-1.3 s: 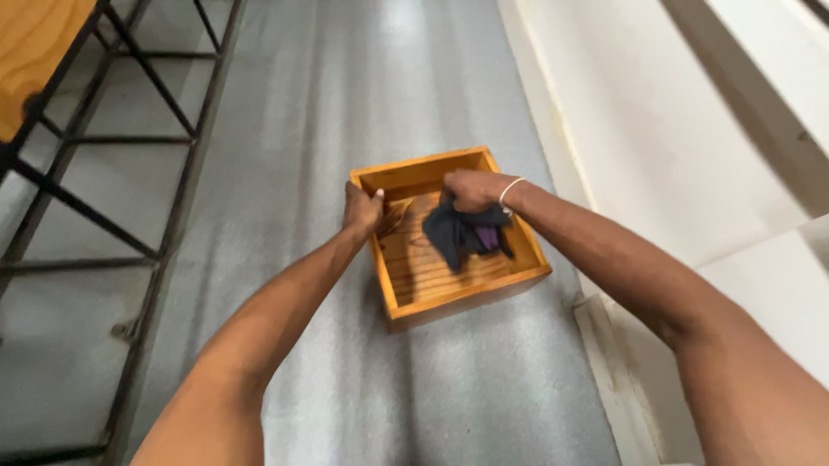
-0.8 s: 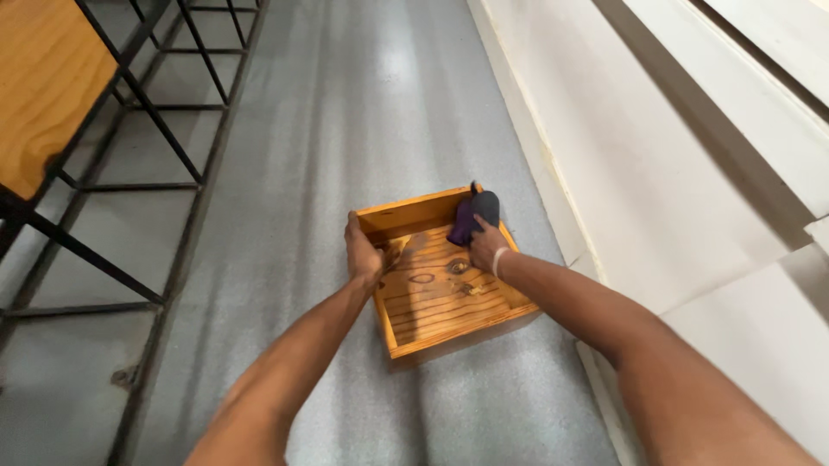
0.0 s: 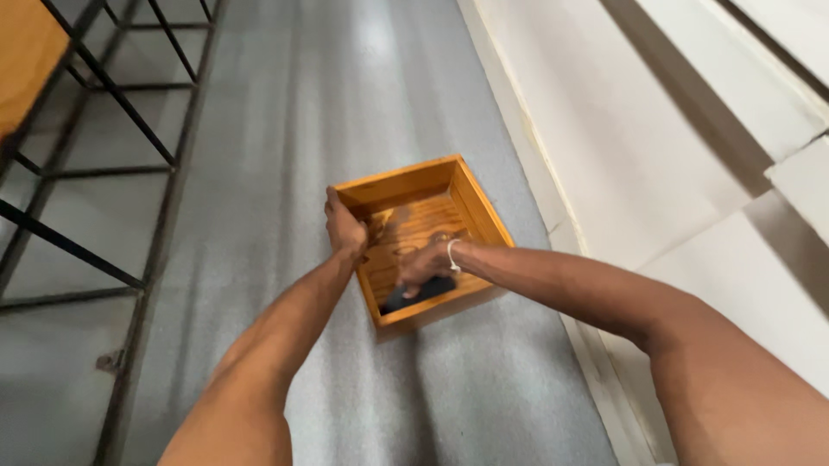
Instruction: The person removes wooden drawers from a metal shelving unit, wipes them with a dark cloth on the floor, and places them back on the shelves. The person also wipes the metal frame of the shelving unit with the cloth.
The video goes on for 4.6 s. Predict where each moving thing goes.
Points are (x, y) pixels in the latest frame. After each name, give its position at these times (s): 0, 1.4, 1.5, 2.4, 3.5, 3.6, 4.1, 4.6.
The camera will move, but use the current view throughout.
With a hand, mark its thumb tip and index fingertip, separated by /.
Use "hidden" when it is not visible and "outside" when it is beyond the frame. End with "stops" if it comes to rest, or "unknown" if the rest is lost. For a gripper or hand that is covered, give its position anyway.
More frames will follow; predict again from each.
square wooden drawer: (421, 245) (432, 239) (430, 233) (426, 209) (430, 229) stops
dark gray and purple cloth: (420, 290) (456, 219) (468, 196) (423, 226) (398, 297) (399, 295) (453, 222) (470, 263)
right hand: (407, 297)/(405, 296) (451, 199)/(453, 195) (444, 205)/(447, 198) (395, 216)/(415, 201) (394, 293)/(397, 288) (407, 287)/(411, 283) (444, 209)/(448, 207) (448, 261)/(455, 244)

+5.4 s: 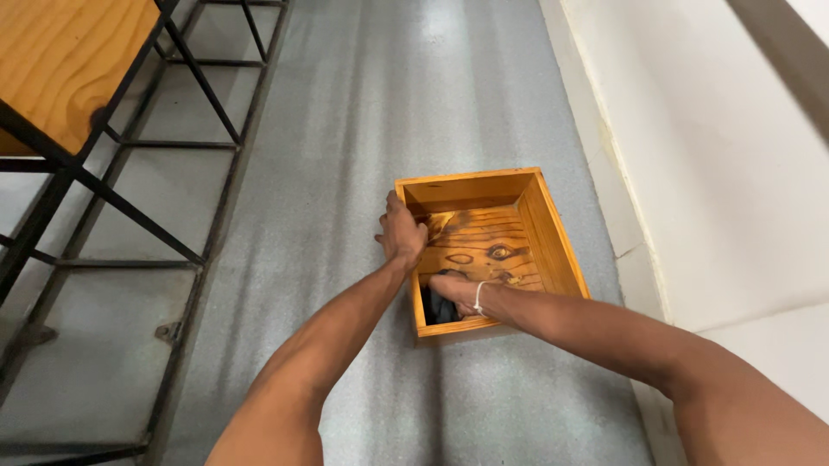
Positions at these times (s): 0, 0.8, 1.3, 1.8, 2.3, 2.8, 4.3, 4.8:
square wooden drawer: (488, 252) (514, 305) (514, 305) (514, 305) (514, 305) (527, 269) hidden hidden
dark gray and purple cloth: (442, 300) (435, 231) (280, 256) (249, 271) (486, 213) (619, 189) outside hidden
left hand: (420, 228)/(390, 192) (354, 164)/(360, 191) (174, 185)/(155, 221) (27, 253)/outside (334, 262)/(334, 252) (550, 352)/(544, 325) unknown
right hand: (428, 287)/(423, 294) (442, 177)/(421, 209) (276, 194)/(271, 220) (228, 233)/(218, 238) (473, 184)/(464, 189) (625, 159)/(610, 162) outside unknown

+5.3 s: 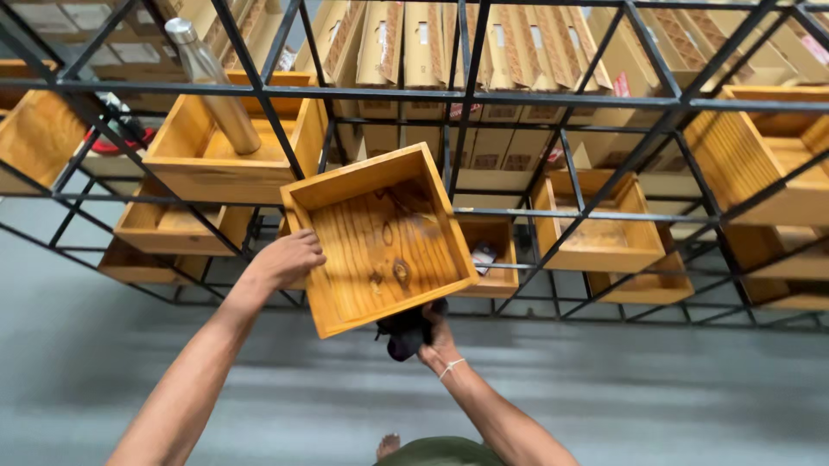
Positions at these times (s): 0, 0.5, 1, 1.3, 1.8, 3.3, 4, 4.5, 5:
square wooden drawer: (378, 239) (371, 249) (368, 242) (379, 237) (380, 232) (393, 219) (395, 222) (394, 240) (402, 255)
dark gray and purple cloth: (408, 331) (416, 344) (538, 219) (485, 231) (537, 224) (541, 149) (448, 178) (441, 206) (497, 190)
left hand: (309, 264)/(312, 264) (441, 302)/(426, 294) (436, 291)/(425, 292) (442, 296)/(430, 296) (440, 292)/(427, 290) (449, 294)/(434, 296) (446, 295)/(436, 301) (441, 300)/(434, 304) (439, 309)/(434, 310)
right hand: (424, 306)/(411, 295) (412, 316)/(398, 313) (537, 237)/(533, 227) (468, 248)/(458, 234) (548, 204)/(553, 207) (521, 153)/(538, 145) (437, 155)/(440, 154) (438, 198)/(441, 195) (502, 194)/(496, 188)

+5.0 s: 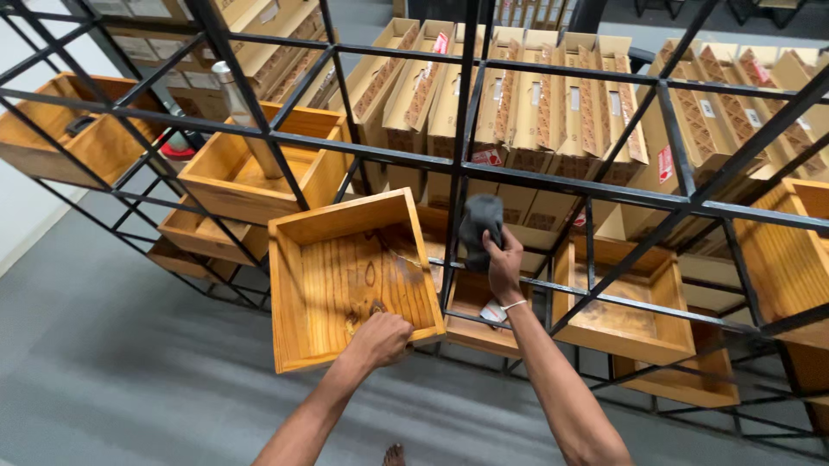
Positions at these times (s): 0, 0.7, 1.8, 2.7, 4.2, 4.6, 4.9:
square wooden drawer: (356, 278) (352, 276) (343, 275) (346, 278) (348, 267) (341, 273) (328, 282)
dark gray and purple cloth: (481, 228) (445, 252) (610, 259) (598, 184) (547, 204) (731, 292) (821, 242)
right hand: (484, 233)/(481, 225) (447, 265)/(439, 255) (589, 260)/(590, 248) (582, 190)/(590, 184) (548, 219)/(556, 207) (753, 286)/(758, 278) outside

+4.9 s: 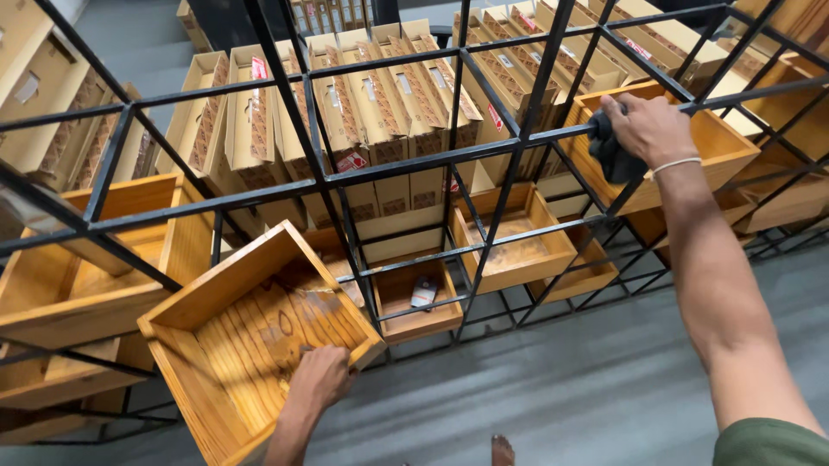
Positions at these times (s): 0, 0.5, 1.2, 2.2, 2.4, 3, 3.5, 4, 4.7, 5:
square wooden drawer: (259, 342) (246, 353) (234, 363) (390, 375) (419, 335) (425, 281) (403, 199) (399, 188) stops
left hand: (353, 371)/(340, 368) (335, 377)/(324, 378) (312, 384)/(309, 382) outside/(369, 453) (385, 422)/(397, 407) (401, 360)/(408, 330) (375, 244)/(384, 241) (380, 234)/(387, 221) stops
right hand: (609, 98)/(620, 99) (427, 311)/(423, 263) (329, 393)/(335, 369) (446, 455)/(448, 426) (473, 415)/(474, 393) (468, 353)/(468, 332) (435, 253)/(435, 234) (427, 240)/(429, 222) (434, 230)/(428, 218) (430, 238)/(429, 218)

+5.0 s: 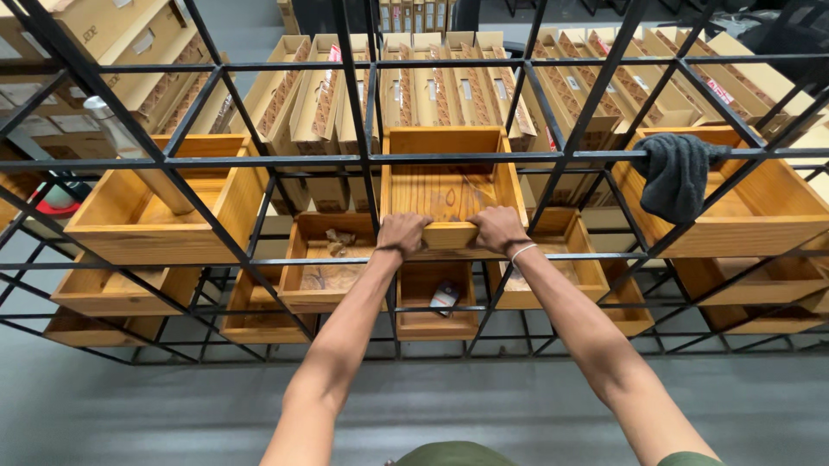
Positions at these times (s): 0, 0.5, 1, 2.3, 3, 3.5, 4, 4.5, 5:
dark gray and purple cloth: (675, 175) (675, 175) (675, 175) (548, 157) (561, 287) (562, 301) (575, 307) (564, 320) (635, 310)
left hand: (420, 229)/(430, 220) (422, 234)/(427, 211) (331, 355)/(328, 348) (456, 251)/(454, 243) (527, 228)/(537, 229) (549, 255)/(554, 248) (533, 297)/(552, 264) (504, 304)/(509, 294) (529, 260)/(539, 263)
right hand: (466, 247)/(469, 227) (473, 236)/(472, 191) (400, 463)/(399, 444) (529, 170)/(544, 140) (545, 323)/(545, 298) (569, 288)/(566, 283) (572, 271)/(584, 272) (605, 320)/(606, 300) (662, 251)/(639, 243)

